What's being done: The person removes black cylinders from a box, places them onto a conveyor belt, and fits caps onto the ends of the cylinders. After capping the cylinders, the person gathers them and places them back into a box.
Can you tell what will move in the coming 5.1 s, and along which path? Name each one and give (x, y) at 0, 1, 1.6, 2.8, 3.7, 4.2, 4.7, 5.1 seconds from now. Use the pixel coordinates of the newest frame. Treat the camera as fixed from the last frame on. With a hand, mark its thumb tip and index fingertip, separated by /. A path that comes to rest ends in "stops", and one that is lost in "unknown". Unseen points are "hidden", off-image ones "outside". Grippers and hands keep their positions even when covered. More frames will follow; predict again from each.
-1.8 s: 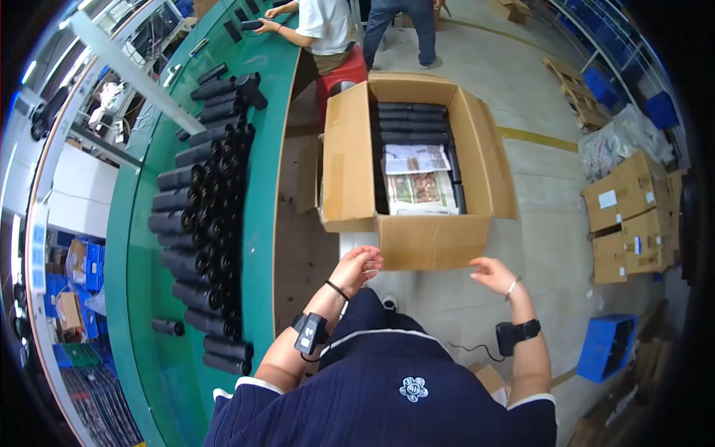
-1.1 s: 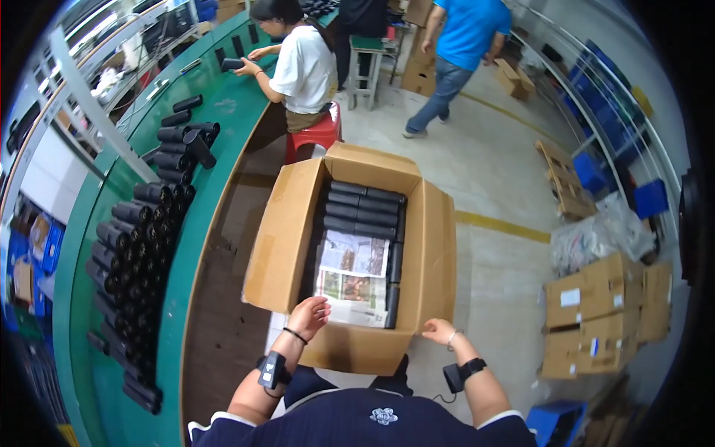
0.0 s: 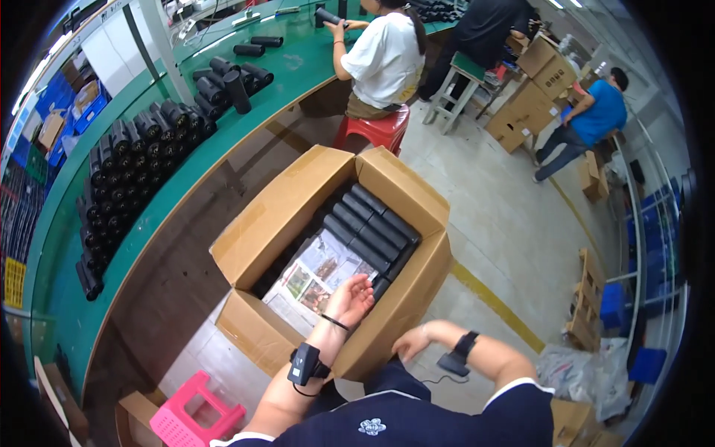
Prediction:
bunch of black cylinders: (383, 266) (378, 249) (376, 252) (344, 218) (342, 226) (338, 227) (340, 239) (350, 276)
left hand: (358, 276)/(365, 278) (366, 258)/(357, 263) (366, 260)/(369, 259) (327, 223)/(322, 229) (312, 246)/(327, 242) (308, 243)/(324, 239) (313, 251)/(328, 248) (324, 298)/(338, 289)
right hand: (404, 364)/(392, 354) (397, 246)/(399, 226) (389, 256)/(380, 237) (355, 208)/(370, 184) (361, 195)/(356, 207) (360, 199)/(350, 210) (361, 219)/(352, 225) (380, 254)/(365, 260)

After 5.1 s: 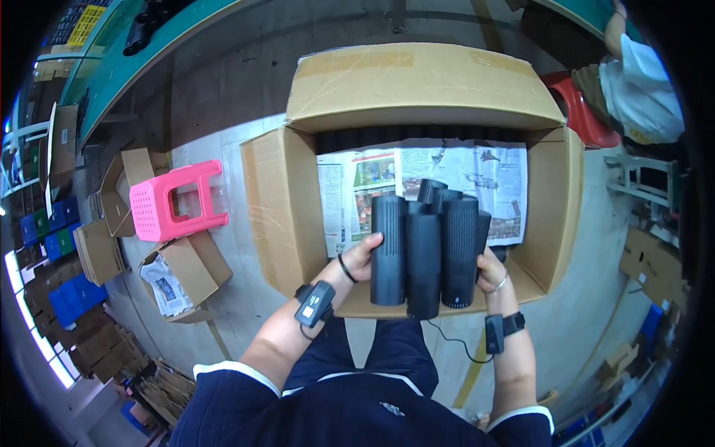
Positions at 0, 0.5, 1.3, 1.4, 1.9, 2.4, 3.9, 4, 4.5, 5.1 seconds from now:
bunch of black cylinders: (428, 248) (262, 314) (107, 216) (99, 190) (92, 97) (105, 69) (113, 65) (115, 64) hidden hidden
black cylinder: hidden hidden hidden hidden hidden hidden (107, 40) (109, 40) (82, 51) (53, 82)
black cylinder: hidden hidden hidden hidden hidden hidden (88, 89) (88, 92) (78, 103) (78, 103)
left hand: (375, 233)/(401, 234) (214, 294)/(245, 298) (87, 227)/(104, 212) (80, 201)/(98, 187) (74, 111)/(93, 97) (94, 73)/(106, 69) (109, 63)/(104, 57) (110, 63)/(105, 58) (97, 59)/(103, 47) (78, 90)/(85, 70)
right hand: (480, 259)/(458, 233) (299, 342)/(309, 300) (107, 198)/(127, 191) (98, 168)/(119, 161) (95, 78)/(107, 76) (104, 56)/(120, 48) (137, 39)/(143, 14) (139, 39)/(147, 14) (111, 51)/(115, 31) (82, 72)/(86, 68)

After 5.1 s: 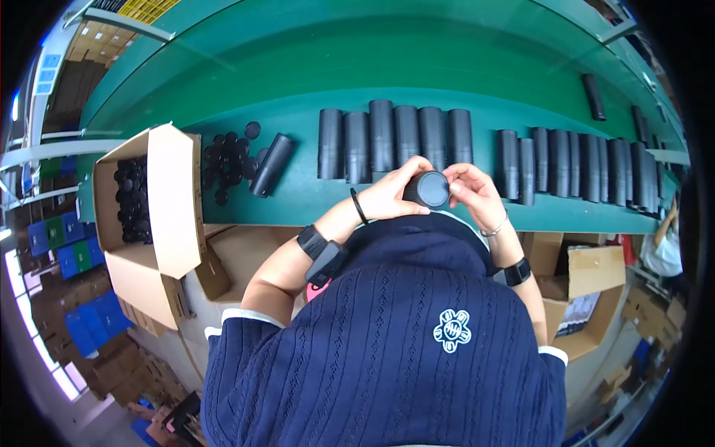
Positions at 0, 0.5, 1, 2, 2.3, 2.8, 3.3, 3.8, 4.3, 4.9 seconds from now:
black cylinder: (428, 189) (397, 200) (406, 172) (508, 44) (526, 53) stops
black cylinder: (460, 137) (460, 137) (460, 137) (470, 165) (482, 155) (474, 175) (475, 180) (486, 186) (477, 193) (478, 182)
left hand: (429, 215)/(434, 171) (411, 213)/(408, 181) (390, 155)/(408, 148) (455, 164)/(463, 142) (468, 168)/(473, 130) (470, 185)/(470, 153) (466, 180)/(462, 153) (472, 192)/(478, 163) (465, 203)/(469, 172) (481, 205)/(489, 168)
right hand: (453, 186)/(446, 173) (419, 193)/(411, 184) (418, 205)/(416, 159) (486, 74)/(491, 61) (486, 143)/(480, 141) (474, 168)/(467, 159) (478, 170)/(473, 157) (484, 171)/(480, 173) (473, 178)/(471, 182) (457, 201)/(464, 169)

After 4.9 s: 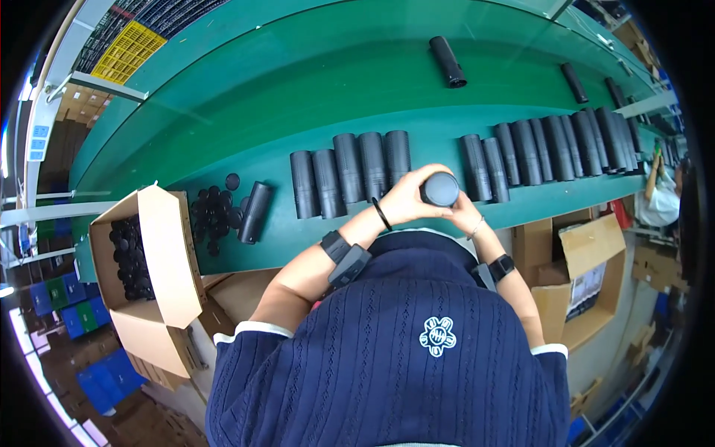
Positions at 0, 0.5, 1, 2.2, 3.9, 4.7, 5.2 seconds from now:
black cylinder: (440, 191) (431, 169) (424, 155) (421, 54) stops
black cylinder: (398, 159) (398, 159) (398, 159) (425, 174) (409, 170) (403, 174) (412, 136)
left hand: (449, 212)/(451, 176) (415, 185)/(416, 145) (412, 174)/(413, 136) (434, 195)/(427, 155) (417, 191)/(417, 158) (415, 196)/(412, 164) (389, 130)/(372, 118)
right hand: (431, 214)/(433, 181) (444, 196)/(455, 165) (451, 181)/(455, 150) (439, 164)/(436, 159) (431, 167)/(421, 160) (421, 174)/(418, 168) (422, 173)/(431, 133)

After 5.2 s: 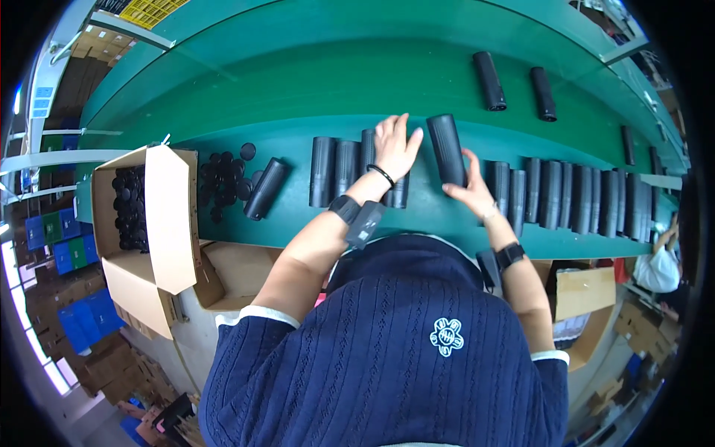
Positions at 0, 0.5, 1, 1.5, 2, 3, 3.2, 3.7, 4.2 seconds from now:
black cylinder: (447, 151) (448, 71) (461, 79) stops
black cylinder: (397, 179) (407, 179) (420, 203) (424, 196) (421, 195) (371, 229) (356, 232) (311, 218) (257, 242)
round black cap: hidden (409, 168) (424, 204) (431, 192) (429, 188) (411, 220) (403, 219) (337, 149) (259, 145)
left hand: (423, 136)/(408, 119) (416, 190)/(408, 153) (433, 222)/(430, 185) (432, 218)/(430, 178) (432, 213)/(425, 176) (415, 236)/(400, 214) (404, 235)/(390, 214) (337, 226)/(319, 198) (282, 241)/(269, 228)
right hand: (446, 188)/(464, 148) (450, 102)/(453, 86) (436, 200)/(434, 188) (437, 208)/(437, 176) (439, 202)/(435, 174) (413, 232)/(407, 210) (405, 226)/(396, 210) (339, 145)/(329, 137) (271, 149)/(253, 135)

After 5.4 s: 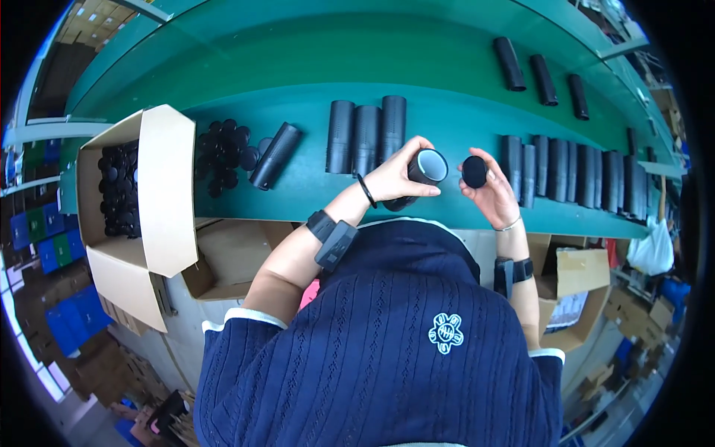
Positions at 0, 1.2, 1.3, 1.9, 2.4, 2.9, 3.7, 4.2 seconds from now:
black cylinder: (416, 179) (441, 180) (441, 179) (442, 168) (438, 174) (441, 174) (438, 176) (430, 172)
round black cap: (475, 171) (464, 199) (471, 196) (488, 167) (463, 171) (466, 172) (440, 175) (430, 170)
left hand: (436, 194)/(438, 153) (448, 201)/(443, 181) (451, 194)/(450, 167) (453, 185)/(453, 148) (468, 193)/(460, 158) (472, 190)/(461, 160) (441, 188)/(444, 156) (446, 184)/(442, 145)
right hand: (490, 173)/(473, 150) (470, 216)/(454, 186) (476, 213)/(459, 176) (498, 179)/(483, 148) (470, 188)/(463, 158) (471, 189)/(468, 160) (449, 183)/(445, 162) (435, 167)/(427, 157)

